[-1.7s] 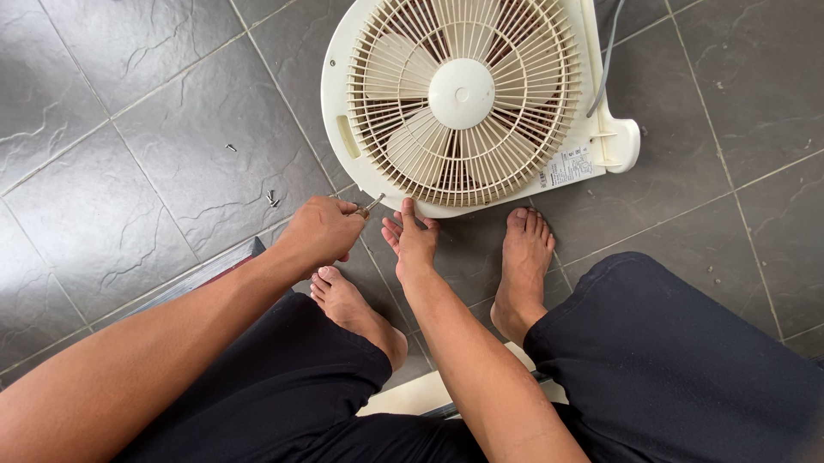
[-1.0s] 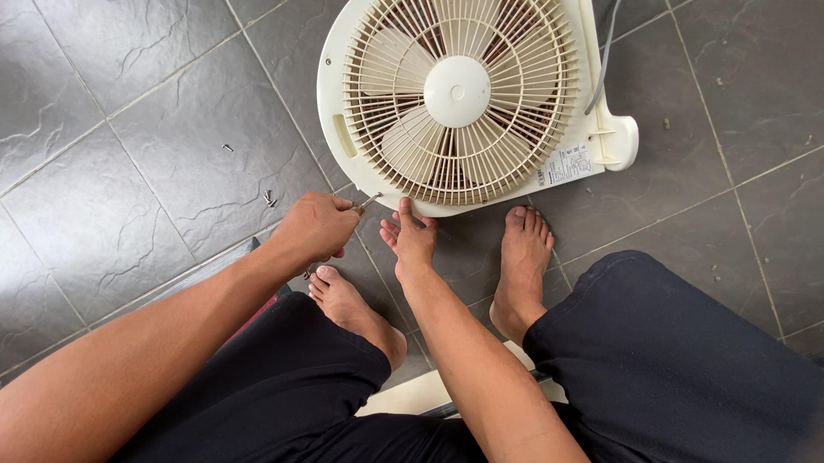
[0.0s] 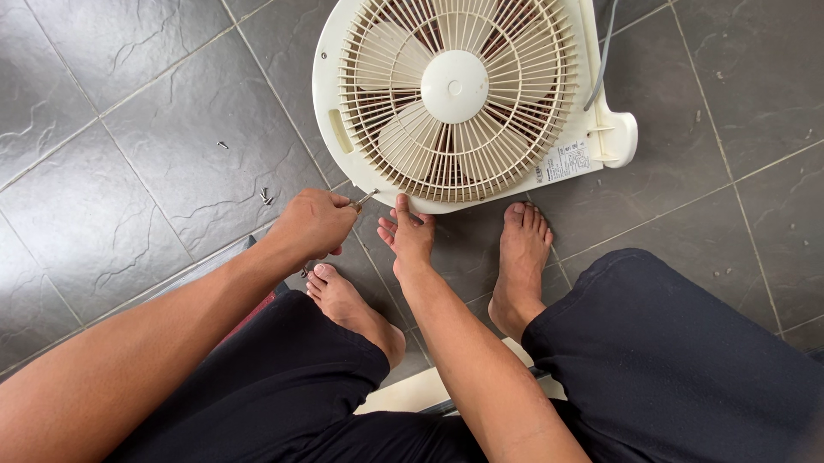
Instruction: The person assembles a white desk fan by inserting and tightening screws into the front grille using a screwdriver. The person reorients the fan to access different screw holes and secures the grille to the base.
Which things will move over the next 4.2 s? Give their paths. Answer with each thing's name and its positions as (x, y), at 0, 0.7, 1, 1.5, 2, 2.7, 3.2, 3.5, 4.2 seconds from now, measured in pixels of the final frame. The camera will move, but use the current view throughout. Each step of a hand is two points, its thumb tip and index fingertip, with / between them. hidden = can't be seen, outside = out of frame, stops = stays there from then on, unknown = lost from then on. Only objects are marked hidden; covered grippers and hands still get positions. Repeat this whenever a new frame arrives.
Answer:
orange-handled screwdriver: (354, 206) (357, 203) (358, 201) (364, 200) (353, 203) (374, 210) (373, 207) (384, 212) (385, 212)
left hand: (351, 208)/(357, 218) (357, 202)/(352, 223) (352, 202)/(337, 228) (350, 229)/(355, 223) (364, 199)/(347, 221) (355, 251)/(361, 238) (374, 212)/(365, 239) (373, 243)/(374, 231) (369, 232)/(370, 220)
right hand: (400, 196)/(412, 206) (401, 196)/(412, 204) (401, 196)/(412, 204) (391, 197)/(367, 207) (374, 190)/(360, 192) (382, 198)/(359, 194) (385, 200)/(369, 194) (384, 198)/(370, 197) (391, 201)/(375, 199)

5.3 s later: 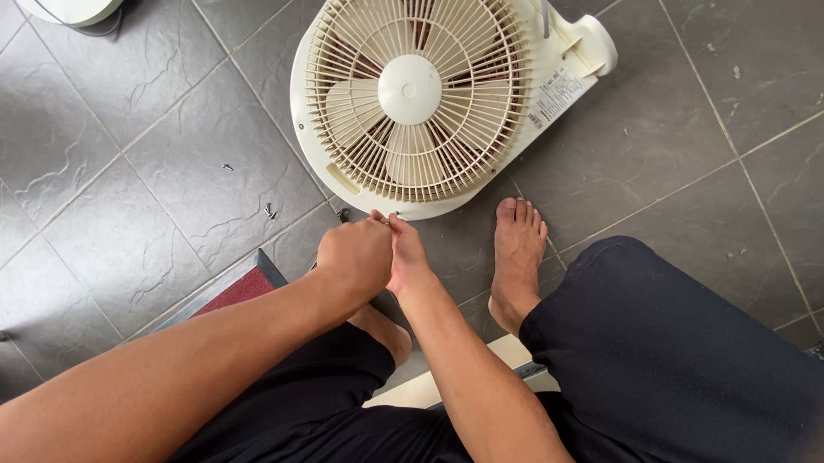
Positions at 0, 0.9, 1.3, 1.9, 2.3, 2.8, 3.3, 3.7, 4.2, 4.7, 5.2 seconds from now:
orange-handled screwdriver: (382, 223) (385, 224) (383, 223) (383, 224) (384, 227) (383, 221) (393, 225) (399, 228) stops
left hand: (373, 259)/(369, 254) (369, 256)/(368, 246) (385, 231)/(367, 248) (377, 244)/(366, 245) (389, 234)/(377, 250) (391, 236)/(365, 226) (382, 256)/(372, 247) (402, 228)/(393, 247) (398, 221)/(382, 229) (389, 258)/(393, 231) (398, 249)/(385, 241)
right hand: (390, 212)/(373, 212) (393, 217)/(374, 216) (392, 212)/(379, 210) (397, 210)/(377, 204) (398, 214)/(383, 206) (397, 214)/(383, 204) (402, 215)/(387, 209) (410, 218)/(391, 212) (442, 209)/(452, 207) (414, 214)/(392, 219) (463, 203)/(468, 200)

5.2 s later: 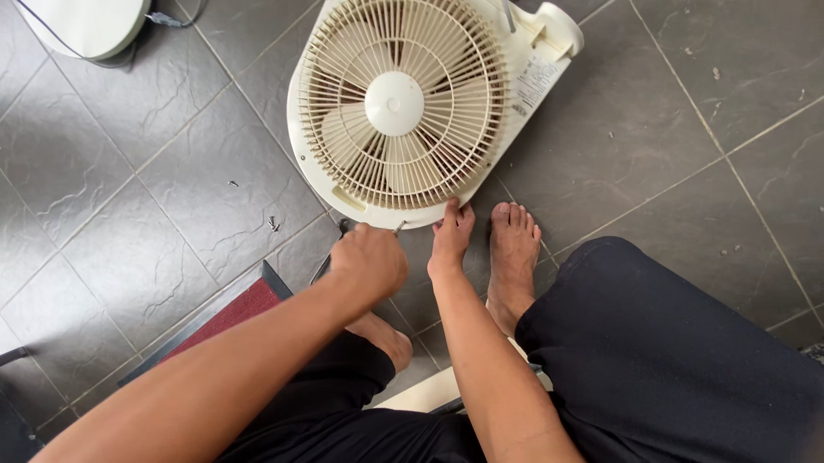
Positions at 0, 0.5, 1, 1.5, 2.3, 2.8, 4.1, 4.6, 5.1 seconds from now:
white desk fan: (399, 107) (419, 107) (410, 107) (405, 98) stops
orange-handled screwdriver: (395, 231) (363, 218) (366, 220) (362, 220) (354, 219) hidden hidden hidden hidden
left hand: (393, 253)/(381, 246) (360, 225)/(349, 250) (353, 246)/(350, 242) (353, 255)/(351, 249) (361, 225)/(349, 246) (355, 251)/(350, 236) (365, 236)/(364, 249) (363, 241)/(355, 246) (364, 258)/(366, 236)
right hand: (457, 204)/(463, 201) (426, 216)/(437, 215) (426, 216)/(441, 215) (356, 236)/(352, 207) (361, 232)/(357, 209) (359, 232)/(355, 212) (359, 232)/(355, 215) (357, 230)/(358, 213) (354, 228)/(359, 220)

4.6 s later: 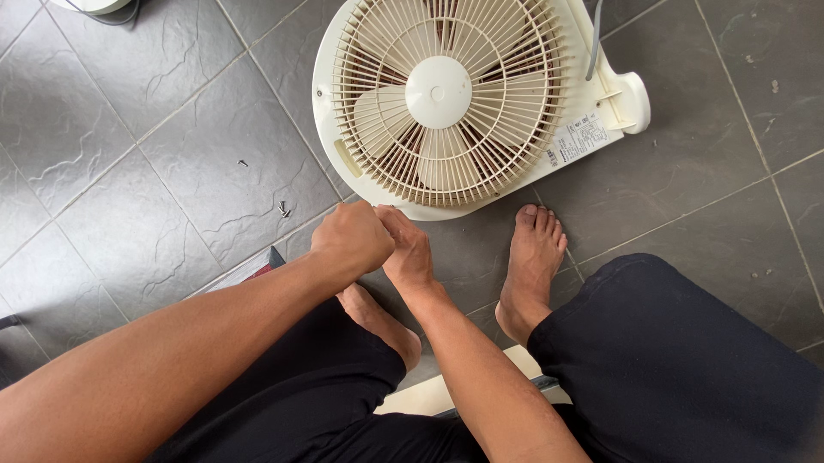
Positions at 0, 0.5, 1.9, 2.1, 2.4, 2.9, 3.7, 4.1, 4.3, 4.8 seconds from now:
white desk fan: (440, 96) (440, 96) (457, 82) (465, 70) (474, 59) (513, 33) outside outside outside (422, 5)
orange-handled screwdriver: hidden hidden (325, 208) (303, 192) (308, 185) (343, 222) (328, 229) stops
left hand: (375, 239)/(366, 244) (372, 256)/(376, 234) (315, 226)/(307, 209) (294, 219)/(284, 206) (311, 204)/(303, 197) (334, 233)/(330, 220) (434, 66)/outside (443, 113)/outside (440, 136)/outside (579, 74)/outside
right hand: (368, 227)/(372, 209) (366, 224)/(372, 217) (450, 207)/(484, 200) (475, 197)/(520, 190) (504, 190)/(498, 183) (573, 174)/(568, 168) (739, 39)/(786, 33) outside outside (632, 79)/outside

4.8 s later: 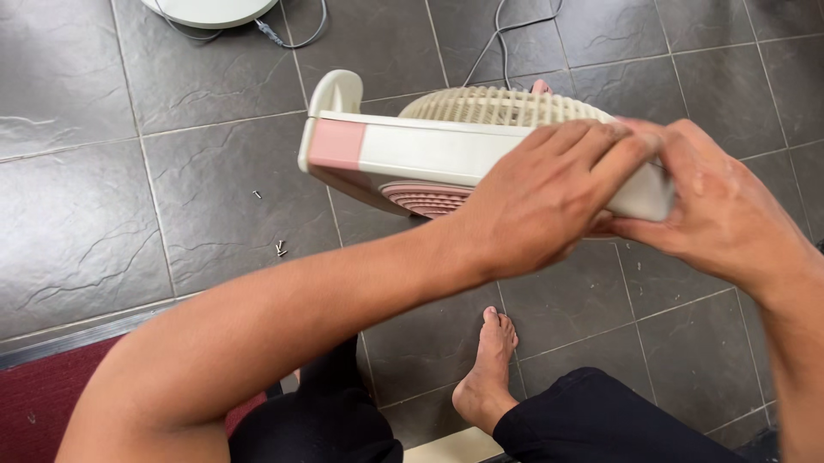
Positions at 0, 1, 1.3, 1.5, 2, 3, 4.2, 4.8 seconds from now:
white desk fan: (489, 157) (564, 167) (559, 162) (558, 156) (561, 162) (557, 167) (551, 166) (553, 162)
left hand: (609, 222)/(641, 141) (485, 210)/(484, 138) (485, 226)/(485, 150) (476, 235)/(470, 140) (471, 243)/(462, 167) (467, 260)/(485, 143) (481, 217)/(480, 179) (480, 209)/(479, 186)
right hand: (603, 230)/(632, 131) (578, 250)/(596, 160) (497, 237)/(490, 158) (496, 240)/(487, 167) (483, 240)/(481, 164) (489, 252)/(489, 180) (526, 250)/(521, 165) (496, 252)/(505, 177)

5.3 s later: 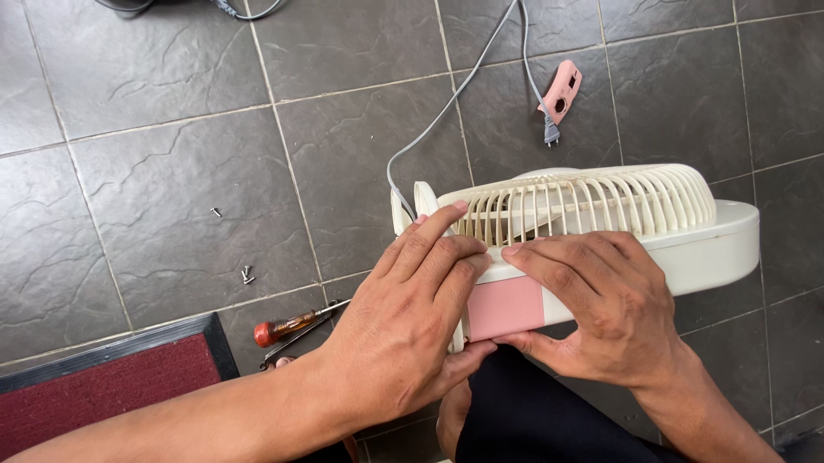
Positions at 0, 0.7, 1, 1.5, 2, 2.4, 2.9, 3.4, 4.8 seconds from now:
white desk fan: (579, 250) (564, 250) (554, 248) (532, 243) (521, 237) (495, 257) (419, 316) (347, 313) (349, 291)
left hand: (488, 354)/(480, 258) (493, 337)/(489, 252) (371, 240)/(376, 206) (403, 303)/(399, 255) (371, 280)/(343, 221) (284, 326)/(272, 279) (256, 422)/(165, 349) (309, 450)/(312, 368) (469, 376)/(469, 285)
right hand: (492, 339)/(510, 256) (510, 328)/(515, 249) (516, 323)/(525, 245) (525, 324)/(522, 236) (620, 299)/(654, 221) (739, 256)/(719, 202) (592, 308)/(633, 226) (497, 282)/(498, 237) (494, 356)/(530, 279)

